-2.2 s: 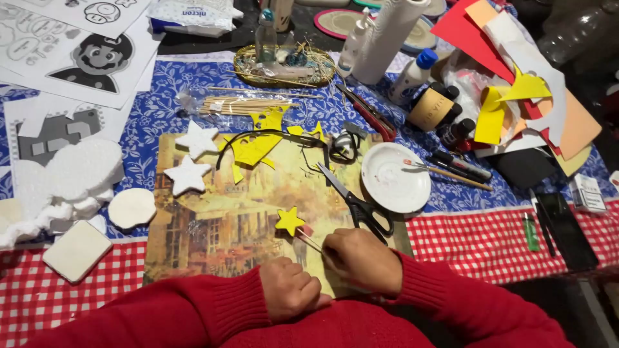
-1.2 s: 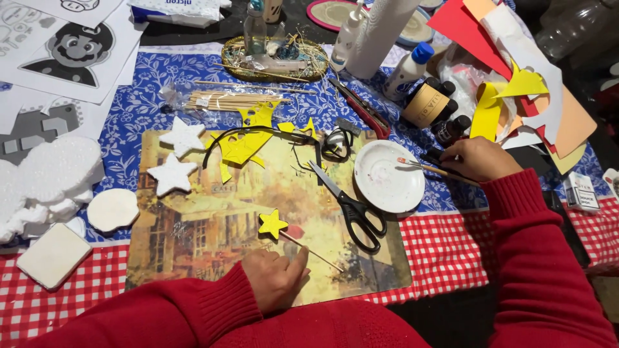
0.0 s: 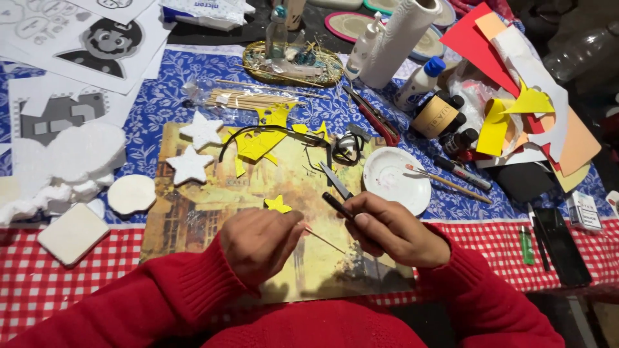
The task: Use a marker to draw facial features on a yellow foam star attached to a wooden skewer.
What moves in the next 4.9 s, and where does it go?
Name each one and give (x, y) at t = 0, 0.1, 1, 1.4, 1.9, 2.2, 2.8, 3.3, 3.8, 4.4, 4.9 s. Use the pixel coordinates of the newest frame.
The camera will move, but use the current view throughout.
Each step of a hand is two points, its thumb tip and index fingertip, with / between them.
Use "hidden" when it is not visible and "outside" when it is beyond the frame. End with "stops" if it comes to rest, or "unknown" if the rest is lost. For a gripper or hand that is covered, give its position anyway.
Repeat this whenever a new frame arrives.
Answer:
thin black marker: (352, 217) (339, 227) (344, 273) (357, 307) (302, 228) (301, 240) (307, 200) (316, 176) (312, 166) (307, 159) (305, 161)
black marker cap: (330, 199) (321, 206) (325, 281) (287, 239) (252, 200) (266, 194) (270, 191) (311, 249) (306, 240) stops
left hand: (302, 227)/(297, 217) (296, 222)/(292, 211) (313, 308)/(310, 271) (320, 329)/(313, 320) (261, 224)/(244, 212) (264, 213)/(256, 201) (269, 208)/(259, 202) (298, 258)/(296, 243) (310, 262)/(296, 232) stops
right hand: (359, 219)/(343, 216) (352, 223)/(334, 221) (346, 256)/(328, 267) (358, 310)/(334, 309) (313, 249)/(304, 235) (313, 258)/(300, 238) (307, 206)/(305, 199) (309, 181)/(303, 174) (299, 192)/(298, 186) (295, 191)/(295, 189) (294, 193)/(295, 191)

